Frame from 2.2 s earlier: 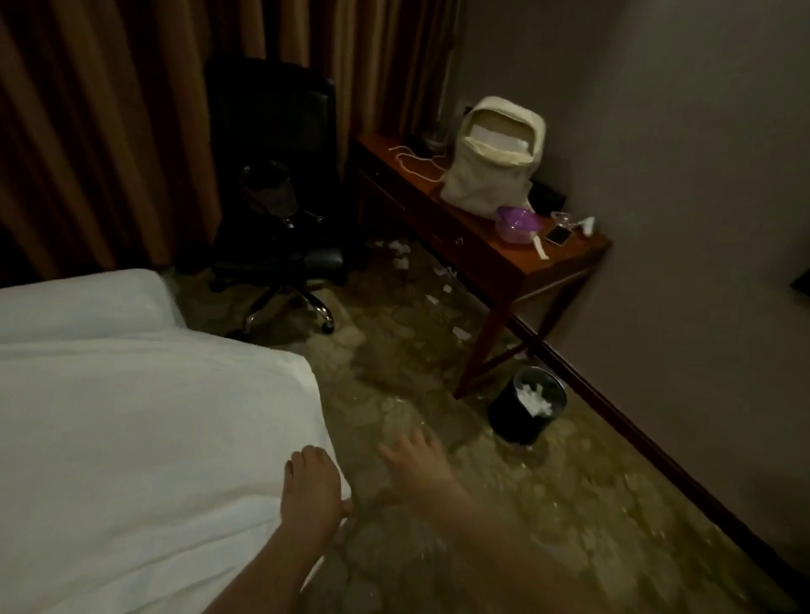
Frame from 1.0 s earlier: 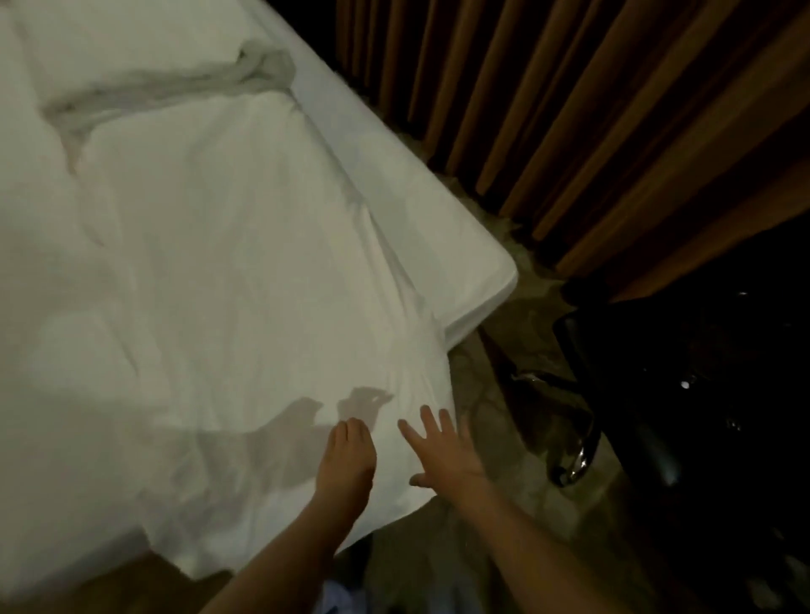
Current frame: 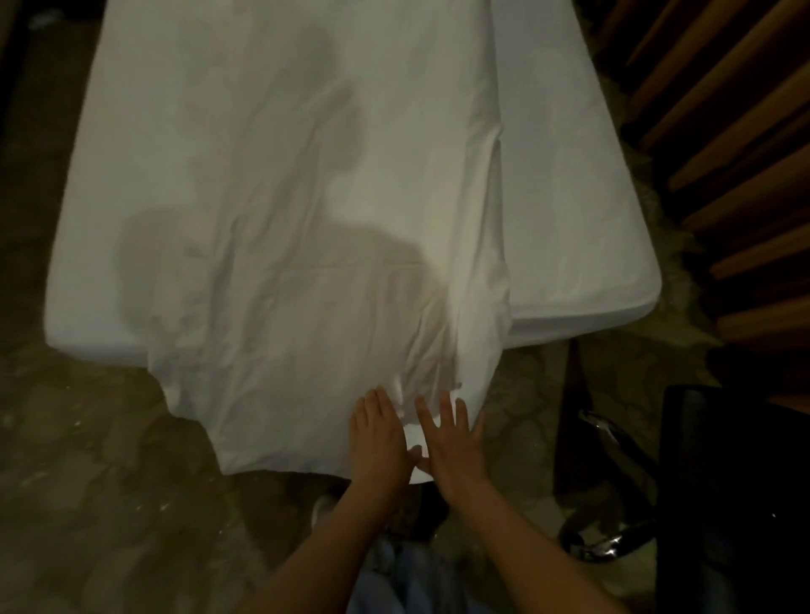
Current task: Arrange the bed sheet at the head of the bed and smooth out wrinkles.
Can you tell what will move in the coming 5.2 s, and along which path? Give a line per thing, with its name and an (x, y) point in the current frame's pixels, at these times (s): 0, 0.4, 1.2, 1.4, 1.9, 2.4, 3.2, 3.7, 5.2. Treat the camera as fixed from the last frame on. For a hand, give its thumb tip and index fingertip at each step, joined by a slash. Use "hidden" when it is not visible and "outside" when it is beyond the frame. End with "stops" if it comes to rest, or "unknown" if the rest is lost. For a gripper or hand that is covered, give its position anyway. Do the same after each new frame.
white duvet: (342, 203) (327, 242) (336, 293) (339, 300) (341, 302) (336, 301) (318, 171) (326, 85) outside
left hand: (419, 432)/(373, 380) (361, 441)/(330, 459) (313, 426)/(317, 442) (304, 408)/(313, 424) (307, 399)/(334, 396) (297, 411)/(333, 403) (222, 313)/(219, 310) (198, 119)/(201, 156) outside
right hand: (401, 494)/(423, 414) (384, 452)/(433, 451) (388, 429)/(377, 441) (392, 419)/(374, 420) (383, 388)/(370, 387) (383, 414)/(378, 403) (376, 312)/(399, 326) (394, 134)/(422, 165) outside

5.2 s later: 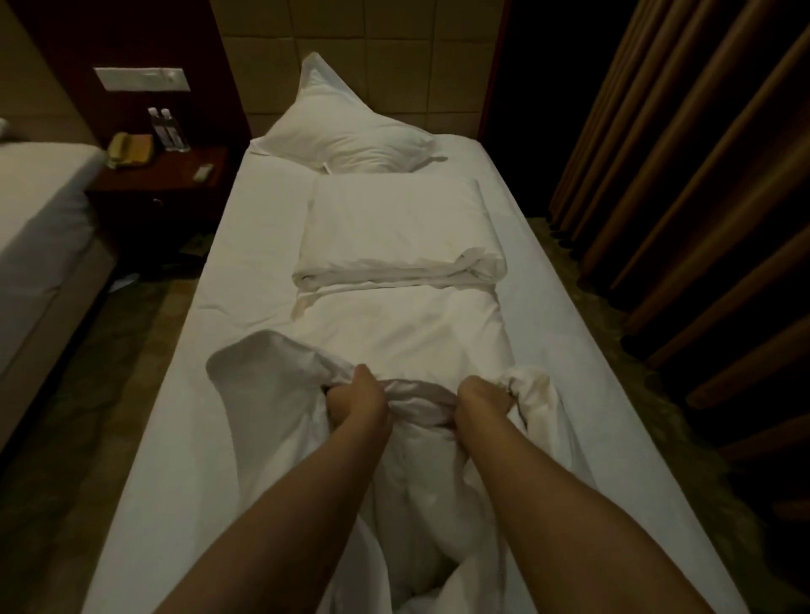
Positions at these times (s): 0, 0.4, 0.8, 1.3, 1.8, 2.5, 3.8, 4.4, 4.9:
white duvet: (405, 348) (398, 325) (397, 298) (393, 302) (389, 301) (390, 346) (391, 278) (398, 287) (401, 296)
left hand: (356, 368)/(337, 389) (355, 333)/(341, 354) (347, 274)/(332, 291) (350, 290)/(335, 306) (373, 302)/(370, 298) (390, 411)/(381, 389) (326, 273)/(328, 274) (350, 296)/(348, 300) (352, 304)/(349, 307)
right hand: (469, 393)/(473, 393) (449, 360)/(458, 360) unknown

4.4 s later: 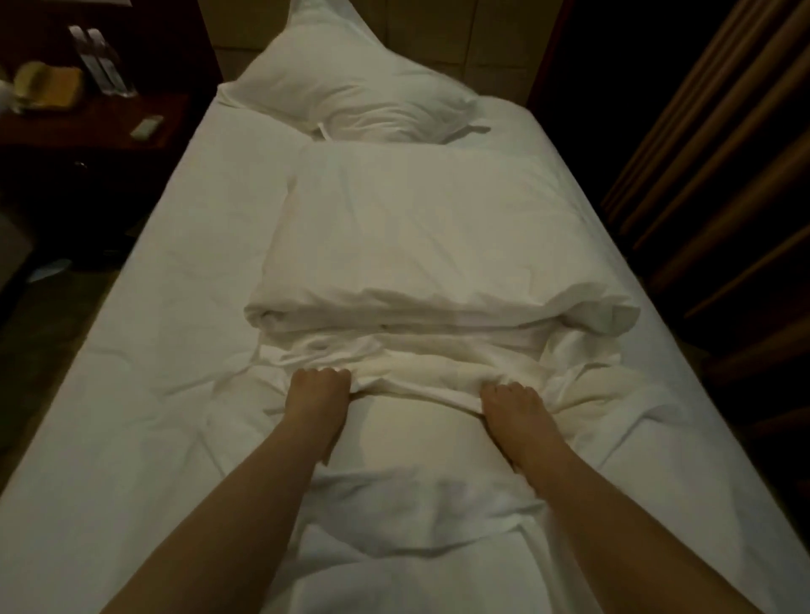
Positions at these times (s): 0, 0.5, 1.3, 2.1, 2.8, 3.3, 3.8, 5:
white duvet: (437, 361) (437, 370) (462, 420) (452, 412) (437, 357) (436, 349) (418, 365) (449, 469)
left hand: (347, 374)/(342, 375) (350, 384)/(344, 384) (329, 512)/(318, 488) (265, 470)/(299, 417) (260, 360)/(259, 365) (292, 352)/(285, 358) (271, 361)/(268, 362) (319, 597)/(318, 528)
right hand: (500, 400)/(498, 407) (485, 414)/(481, 397) (585, 470)/(581, 455) (595, 444)/(575, 424) (569, 370)/(568, 382) (497, 365)/(507, 389) (504, 395)/(515, 408) (471, 587)/(473, 516)

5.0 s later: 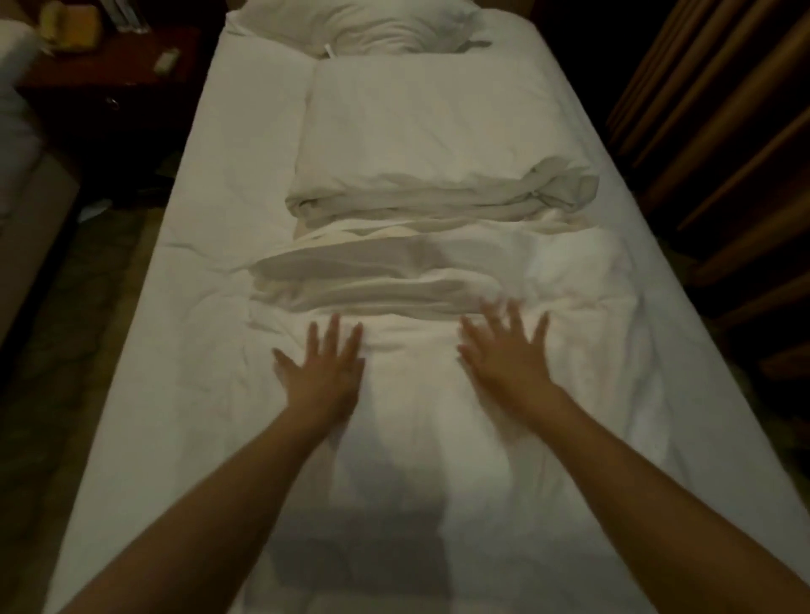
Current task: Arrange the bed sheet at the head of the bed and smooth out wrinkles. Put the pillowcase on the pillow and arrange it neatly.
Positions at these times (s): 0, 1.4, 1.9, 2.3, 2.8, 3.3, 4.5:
white duvet: (443, 272) (441, 311) (447, 308) (446, 323) (455, 409) (442, 439) (424, 344)
left hand: (360, 350)/(356, 317) (304, 477)/(246, 481) (287, 467)/(256, 492) (238, 452)/(200, 489) outside outside (231, 388)/(231, 377)
right hand: (458, 339)/(461, 308) (576, 505)/(649, 468) (612, 506)/(647, 505) (663, 487)/(674, 502) outside outside (487, 402)/(510, 341)

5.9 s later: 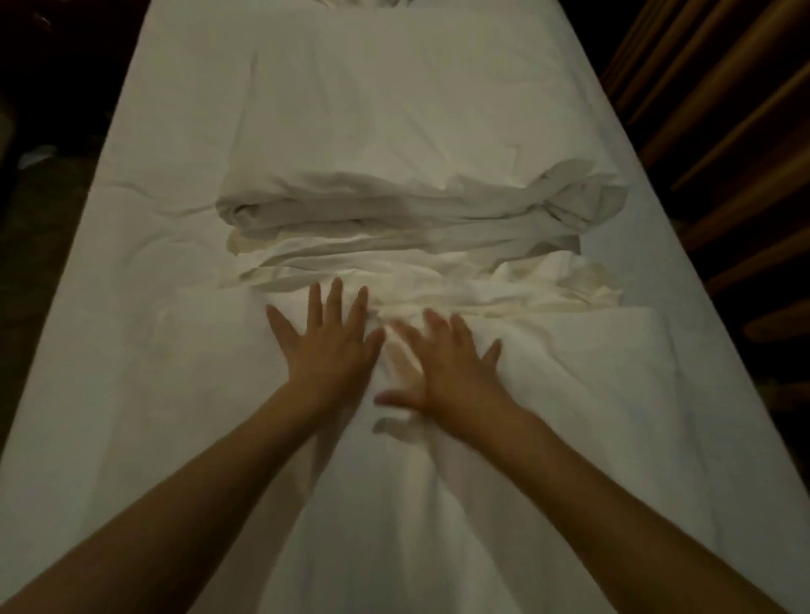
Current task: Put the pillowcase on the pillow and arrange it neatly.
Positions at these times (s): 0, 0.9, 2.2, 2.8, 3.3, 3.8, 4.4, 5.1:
white duvet: (418, 291) (434, 286) (434, 286) (434, 286) (434, 286) (434, 286) (435, 212) (452, 193)
left hand: (383, 326)/(367, 281) (382, 381)/(361, 320) outside outside outside outside (379, 84)/(381, 65) (372, 8)/(380, 13)
right hand: (381, 387)/(403, 310) (441, 404)/(466, 324) outside outside outside outside (410, 97)/(414, 64) (395, 25)/(415, 29)

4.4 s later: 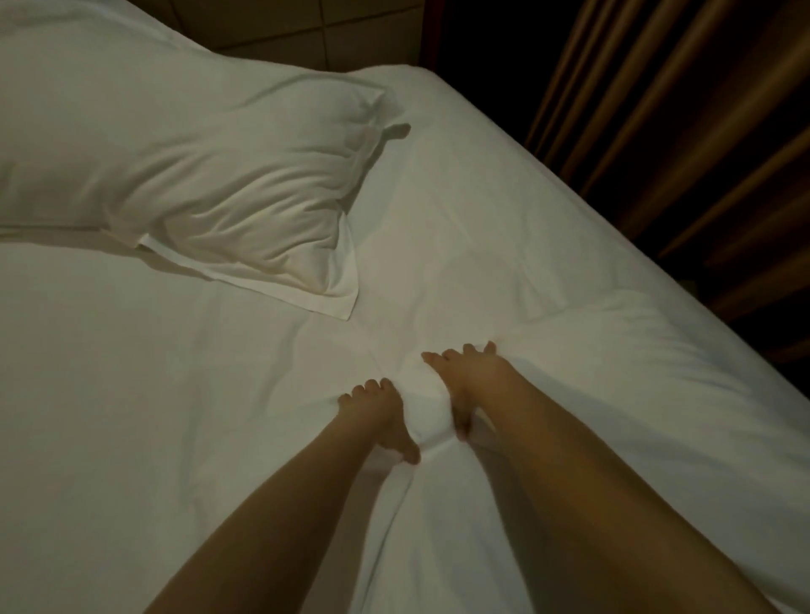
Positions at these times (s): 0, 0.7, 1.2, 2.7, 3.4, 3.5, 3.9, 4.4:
white duvet: (494, 468) (577, 532) outside outside hidden hidden hidden hidden
left hand: (416, 455)/(382, 380) (493, 566)/(478, 510) unknown
right hand: (465, 436)/(426, 350) (553, 568)/(555, 498) unknown

